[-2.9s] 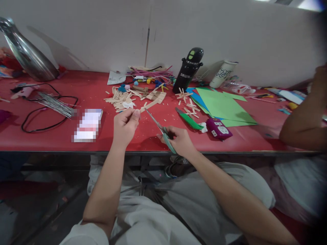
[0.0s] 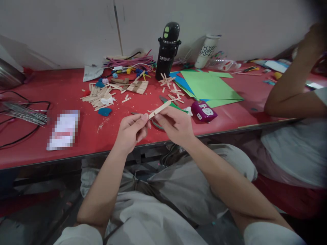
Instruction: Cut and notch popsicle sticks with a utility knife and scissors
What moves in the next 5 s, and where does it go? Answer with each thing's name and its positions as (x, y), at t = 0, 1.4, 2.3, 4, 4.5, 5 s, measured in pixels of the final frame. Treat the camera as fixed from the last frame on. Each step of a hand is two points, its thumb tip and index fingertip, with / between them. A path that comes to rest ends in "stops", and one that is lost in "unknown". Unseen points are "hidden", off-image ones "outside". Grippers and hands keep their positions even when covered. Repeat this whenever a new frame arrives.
notched wooden popsicle stick: (159, 110) (119, 119) (127, 123) stops
green utility knife: (176, 107) (162, 107) (149, 117) (149, 115) (147, 118) (146, 121)
left hand: (150, 114)/(149, 128) (118, 116)/(108, 120) (122, 120)/(112, 124) (123, 119)/(111, 122) (122, 118)/(113, 118) (124, 119)/(118, 117)
right hand: (156, 115)/(151, 120) (160, 103)/(158, 108) (144, 116)/(141, 117) (141, 114)/(144, 119) unknown

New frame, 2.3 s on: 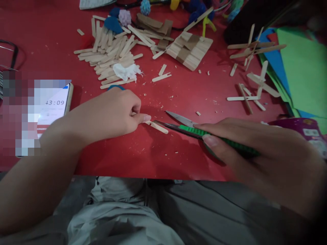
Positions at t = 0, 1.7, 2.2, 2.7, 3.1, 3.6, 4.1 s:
green utility knife: (209, 137) (214, 136) (209, 141) (204, 147) (201, 144) (206, 141) (232, 137)
left hand: (146, 117)/(127, 123) (149, 116)/(126, 114) (147, 113)/(130, 109) (148, 114)/(138, 106) (147, 114)/(140, 107) (147, 114)/(140, 112) (149, 114)/(140, 112)
right hand: (208, 141)/(198, 136) (208, 140)/(206, 147) unknown

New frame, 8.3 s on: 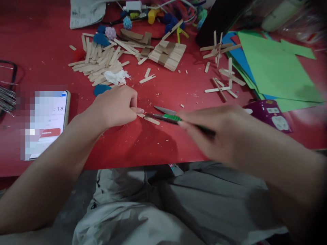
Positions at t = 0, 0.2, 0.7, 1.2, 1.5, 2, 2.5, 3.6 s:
green utility knife: (188, 120) (189, 122) (207, 110) (251, 103) (224, 113) (220, 121) (219, 123) (222, 128)
left hand: (139, 111)/(131, 112) (140, 110)/(130, 112) (138, 111)/(131, 113) (143, 115)/(129, 119) (144, 122)/(145, 117) (147, 131)/(158, 111) stops

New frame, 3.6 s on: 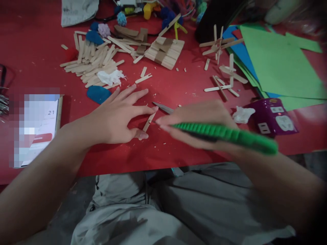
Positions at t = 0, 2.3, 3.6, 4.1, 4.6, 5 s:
green utility knife: (220, 133) (217, 119) hidden (219, 119) (216, 109) (217, 146)

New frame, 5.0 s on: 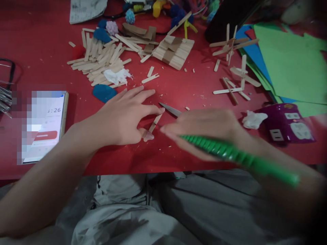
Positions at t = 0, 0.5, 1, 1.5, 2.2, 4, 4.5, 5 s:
green utility knife: (230, 153) (225, 164) (231, 150) (236, 142) (235, 134) hidden (240, 146) (244, 125)

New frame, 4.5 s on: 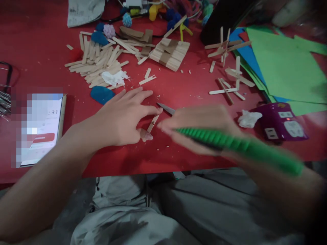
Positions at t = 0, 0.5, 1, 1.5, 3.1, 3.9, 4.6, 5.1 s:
green utility knife: (235, 145) (238, 124) (242, 121) (234, 127) (227, 130) (231, 156) (227, 161) hidden
right hand: (169, 130)/(165, 132) (170, 124)/(166, 126) (175, 117)/(172, 115) (177, 120)/(168, 119) (188, 131)/(173, 133) (188, 134)/(172, 141) (184, 134)/(171, 137) unknown

